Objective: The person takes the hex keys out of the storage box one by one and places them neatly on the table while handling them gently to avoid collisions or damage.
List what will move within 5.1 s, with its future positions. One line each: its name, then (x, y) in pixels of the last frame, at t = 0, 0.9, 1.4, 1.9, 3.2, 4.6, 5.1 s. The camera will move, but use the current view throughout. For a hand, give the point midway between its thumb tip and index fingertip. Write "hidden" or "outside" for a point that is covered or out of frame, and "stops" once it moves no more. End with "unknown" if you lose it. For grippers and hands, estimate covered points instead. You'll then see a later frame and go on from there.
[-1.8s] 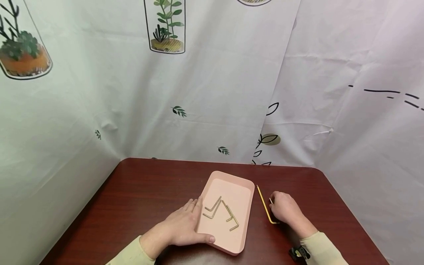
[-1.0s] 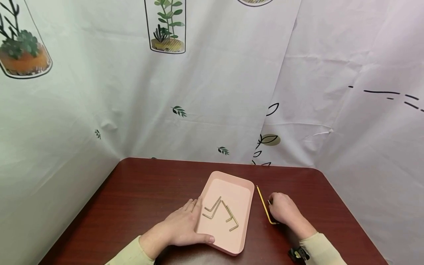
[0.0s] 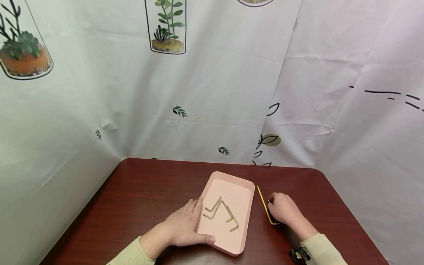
right hand: (268, 205) (267, 203) (264, 202) (258, 202) (244, 203) (236, 204) (232, 207)

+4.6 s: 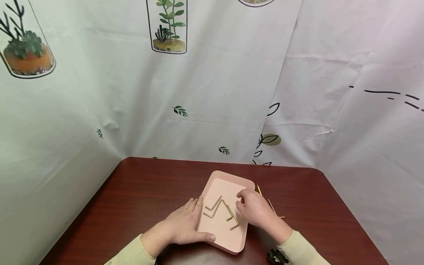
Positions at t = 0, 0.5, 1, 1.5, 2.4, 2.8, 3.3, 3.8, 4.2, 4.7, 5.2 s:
medium brass hex key: (235, 219) (235, 219) (235, 219) (235, 219) (230, 210) stops
right hand: (236, 203) (232, 206) (230, 208) (229, 210) (227, 219) stops

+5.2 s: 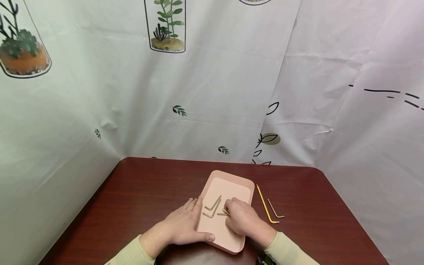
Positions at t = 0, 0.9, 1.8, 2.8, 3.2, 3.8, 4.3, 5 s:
medium brass hex key: (227, 212) (228, 207) (235, 199) (244, 189) (250, 186) (256, 184) (260, 185) (267, 185)
right hand: (227, 219) (224, 212) (229, 200) (240, 191) (246, 187) (254, 187) (258, 188) (265, 188)

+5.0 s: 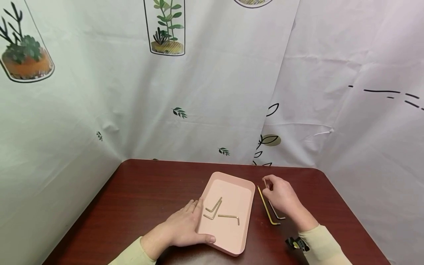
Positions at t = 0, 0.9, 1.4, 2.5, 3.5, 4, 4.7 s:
medium brass hex key: (267, 186) (272, 188) (275, 189) (275, 194) (274, 196) stops
right hand: (265, 189) (270, 189) (273, 191) (272, 196) (271, 198) stops

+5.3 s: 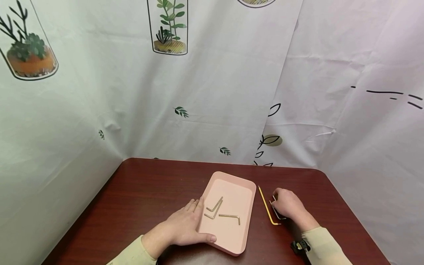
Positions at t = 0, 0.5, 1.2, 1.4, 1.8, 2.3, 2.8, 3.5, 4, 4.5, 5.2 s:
right hand: (273, 202) (273, 202) (272, 200) (271, 199) (270, 198) (266, 198) (263, 198) (257, 201) (254, 203) (253, 203) (249, 204)

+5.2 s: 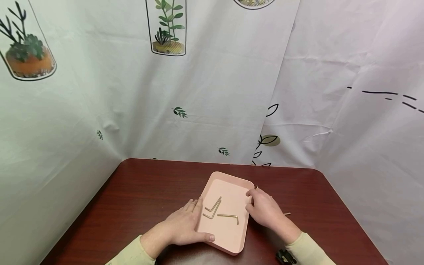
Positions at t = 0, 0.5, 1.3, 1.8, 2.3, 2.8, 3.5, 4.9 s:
right hand: (247, 203) (245, 203) (239, 203) (238, 203) (236, 203) (234, 204) (231, 207) (226, 219)

